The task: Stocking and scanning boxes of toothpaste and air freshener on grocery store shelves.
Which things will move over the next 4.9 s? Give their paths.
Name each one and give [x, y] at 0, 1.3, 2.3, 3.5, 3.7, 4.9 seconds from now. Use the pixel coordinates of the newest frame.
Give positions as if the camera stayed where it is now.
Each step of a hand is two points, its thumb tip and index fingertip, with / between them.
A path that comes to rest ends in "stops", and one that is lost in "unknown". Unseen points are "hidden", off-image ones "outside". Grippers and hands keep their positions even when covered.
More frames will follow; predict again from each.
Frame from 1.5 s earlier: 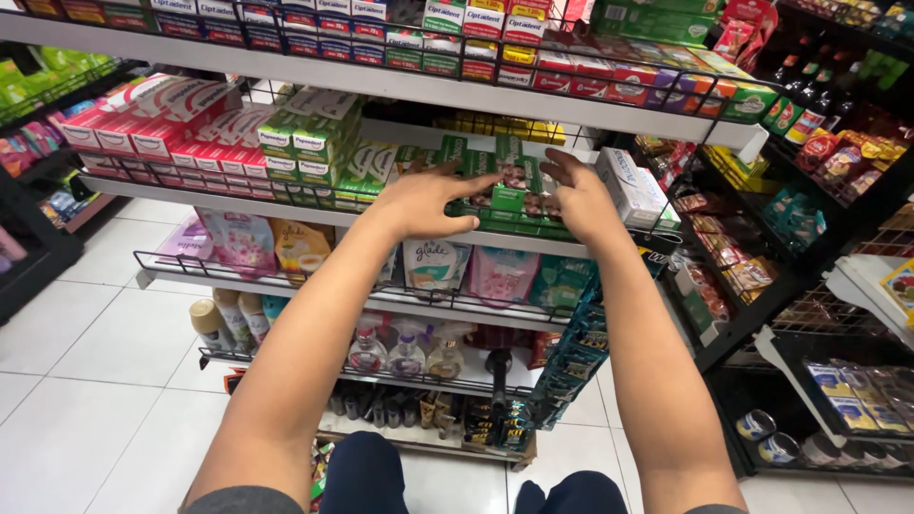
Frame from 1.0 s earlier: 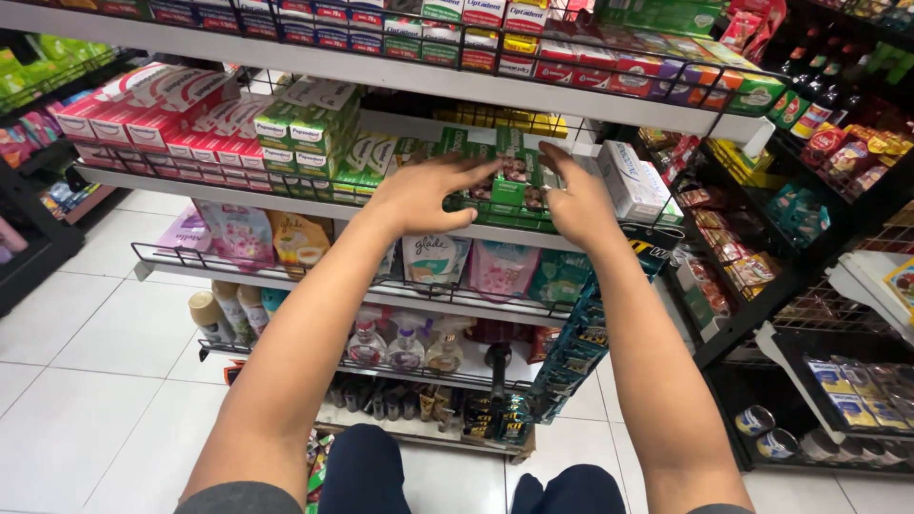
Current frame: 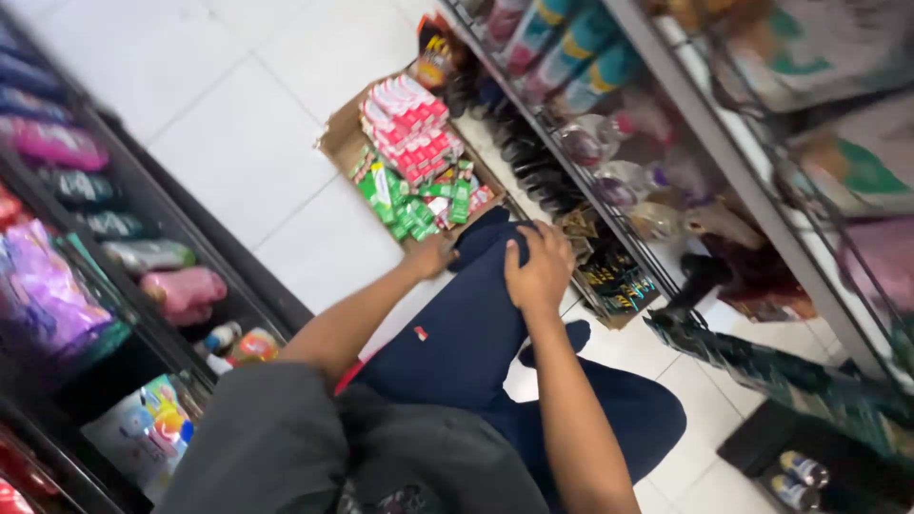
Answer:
green Closeup toothpaste box: hidden hidden [591, 239] [571, 261] [571, 261] [606, 275]
black handheld barcode scanner: [695, 283] [695, 283] [741, 311] [603, 371] [605, 372] [759, 311]
left hand: [458, 248]/[450, 231] [458, 214]/[447, 220] [571, 278]/[602, 243] [559, 280]/[585, 256] [560, 279]/[587, 255] [592, 311]/[609, 269]
right hand: [512, 243]/[520, 227] [531, 220]/[527, 205] [681, 334]/[682, 321] [562, 385]/[569, 358] [561, 385]/[569, 357] [718, 295]/[719, 293]

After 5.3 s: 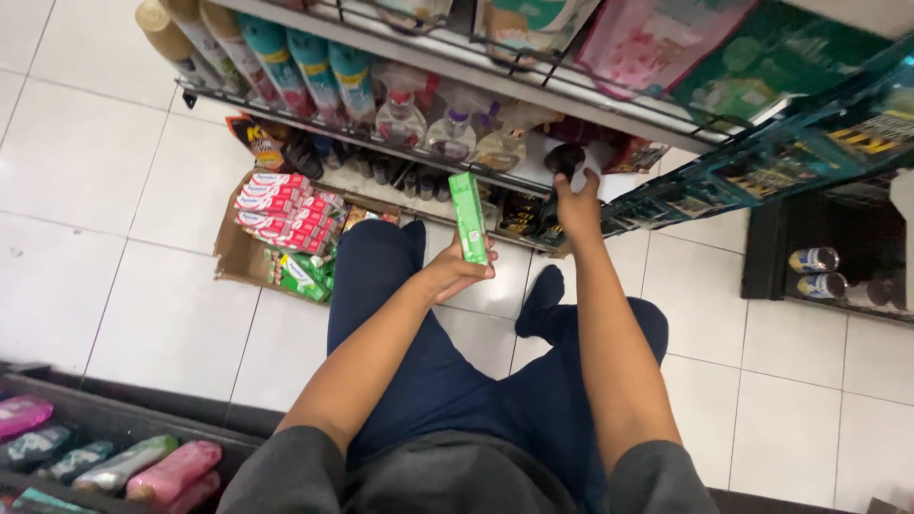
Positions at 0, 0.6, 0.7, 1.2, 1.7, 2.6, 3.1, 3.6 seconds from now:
green Closeup toothpaste box: [468, 220] [494, 229] [500, 231] [518, 196] [515, 9] outside outside outside
left hand: [489, 274]/[481, 221] [474, 285]/[501, 242] [472, 291]/[505, 243] [487, 291]/[486, 189] [483, 218]/[452, 27] outside outside outside
right hand: [561, 174]/[591, 166] [496, 270]/[490, 263] [492, 279]/[489, 262] [508, 273]/[517, 214] [712, 38]/outside outside outside outside

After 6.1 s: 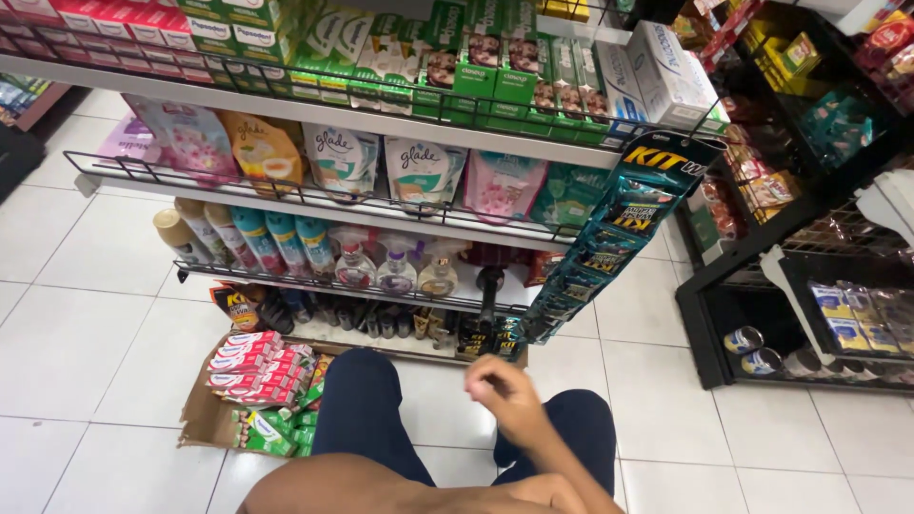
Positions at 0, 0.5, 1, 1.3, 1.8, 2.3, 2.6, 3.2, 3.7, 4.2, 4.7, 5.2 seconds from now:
green, white and yellow Pepsodent toothpaste box: [266, 430] [266, 430] [266, 430] [266, 430] [266, 430] [266, 430] [231, 476] [276, 432] [343, 361] [438, 361] [458, 366] [449, 368]
black handheld barcode scanner: [490, 288] [490, 288] [490, 288] [490, 288] [490, 288] [490, 288] [490, 288] [490, 288] [489, 314] [511, 370] [501, 377] [499, 378]
right hand: [475, 391]/[474, 392] [446, 426]/[448, 426] [444, 441]/[442, 438] [427, 403]/[427, 394] [374, 401]/[383, 389] [364, 397]/[368, 394] [363, 395]/[368, 392] [486, 375]/[485, 373] [496, 339]/[492, 341] [484, 425]/[488, 402] [479, 425]/[486, 412] [485, 422]/[492, 416]

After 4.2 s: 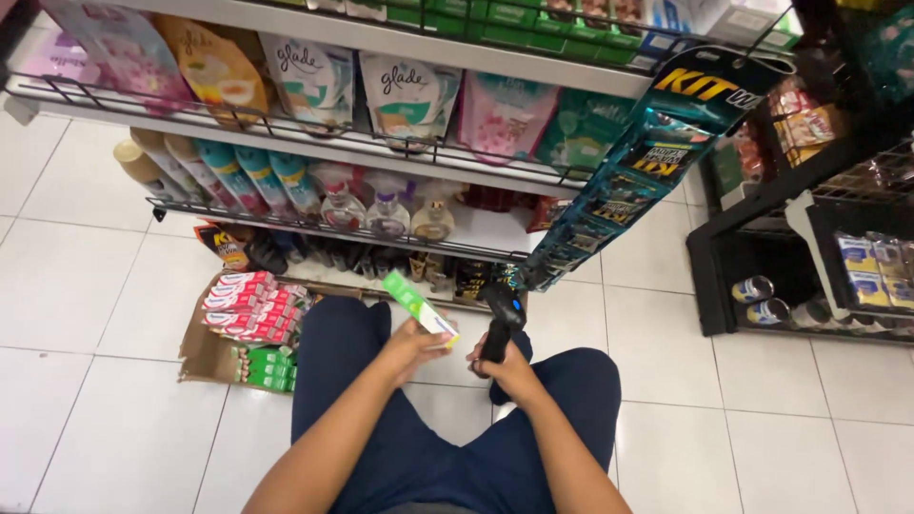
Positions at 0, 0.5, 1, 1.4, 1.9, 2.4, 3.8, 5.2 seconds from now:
green, white and yellow Pepsodent toothpaste box: [420, 308] [440, 312] [431, 313] [422, 300] [415, 299] [413, 301] [428, 309] [351, 242]
black handheld barcode scanner: [501, 316] [492, 323] [492, 325] [491, 321] [473, 349] [461, 366] [507, 249] [480, 243]
left hand: [446, 334]/[443, 313] [467, 351]/[470, 334] [462, 357]/[466, 339] [433, 316]/[440, 315] [422, 314]/[436, 313] [419, 315]/[432, 313] [445, 322]/[457, 320] [410, 285]/[401, 222]
right hand: [474, 366]/[479, 345] [470, 365]/[477, 353] [475, 363]/[484, 357] [488, 351]/[491, 336] [485, 368]/[481, 348] [483, 380]/[468, 361] [500, 268]/[525, 249] [433, 316]/[440, 252]

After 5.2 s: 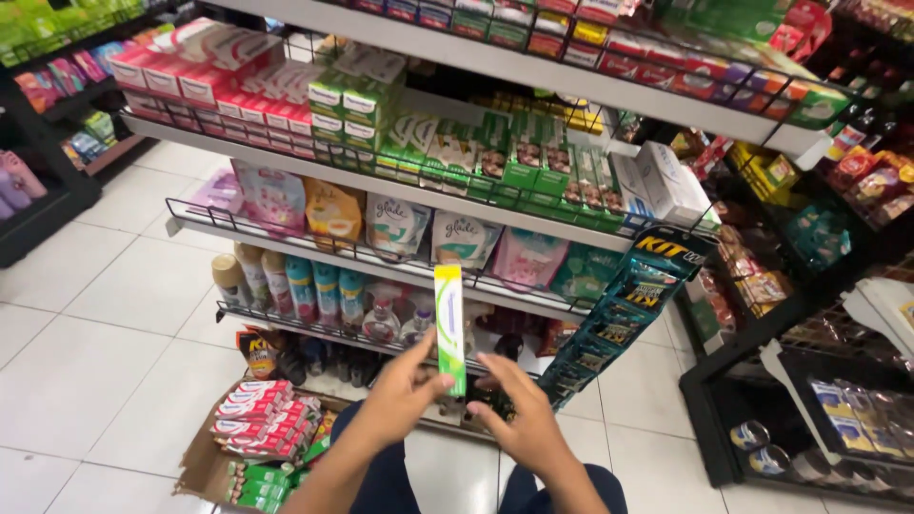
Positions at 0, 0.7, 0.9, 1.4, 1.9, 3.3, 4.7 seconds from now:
green, white and yellow Pepsodent toothpaste box: [450, 328] [426, 153] [420, 151] [398, 139] [391, 144] [389, 144] [375, 144]
left hand: [452, 385]/[446, 333] [425, 164]/[427, 151] [424, 157]/[431, 149] [380, 182]/[378, 177] [371, 189]/[368, 183] [387, 206]/[380, 198] [398, 195]/[394, 176]
right hand: [471, 413]/[481, 357] [467, 224]/[475, 177] [434, 190]/[437, 151] [401, 148]/[414, 128] [400, 155]/[409, 138] [399, 154]/[409, 139] [450, 191]/[435, 168]

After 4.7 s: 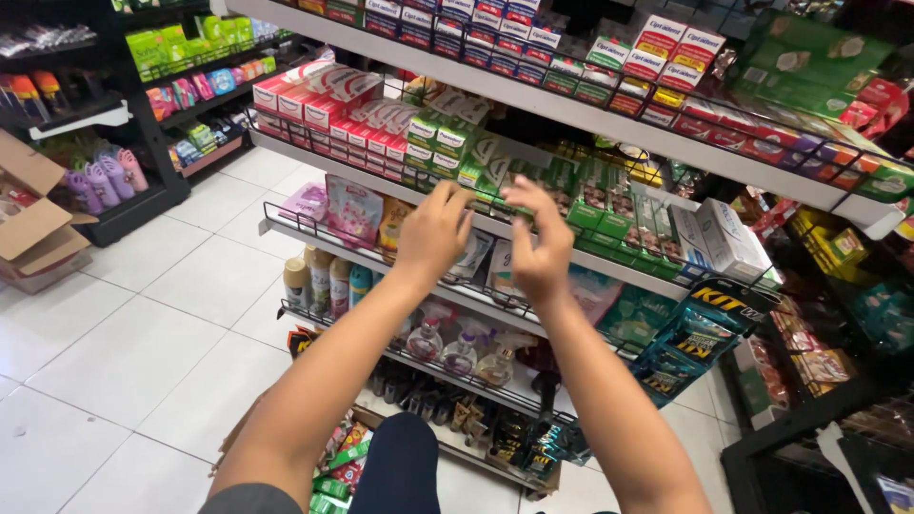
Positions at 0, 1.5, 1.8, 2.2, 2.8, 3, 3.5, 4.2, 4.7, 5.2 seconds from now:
left hand: [472, 216]/[471, 198] [469, 200]/[478, 195] [469, 201]/[478, 194] [496, 218]/[504, 189] [530, 237]/[543, 204] [526, 232]/[542, 207] [527, 227]/[543, 209] [516, 339]/[526, 326] [470, 484]/[464, 465] [478, 493]/[472, 483]
right hand: [525, 217]/[514, 195] [547, 239]/[539, 226] [553, 239]/[545, 226] [627, 247]/[640, 214] [616, 268]/[653, 223] [615, 269]/[652, 225] [613, 269]/[648, 225] [579, 375]/[583, 344] outside outside

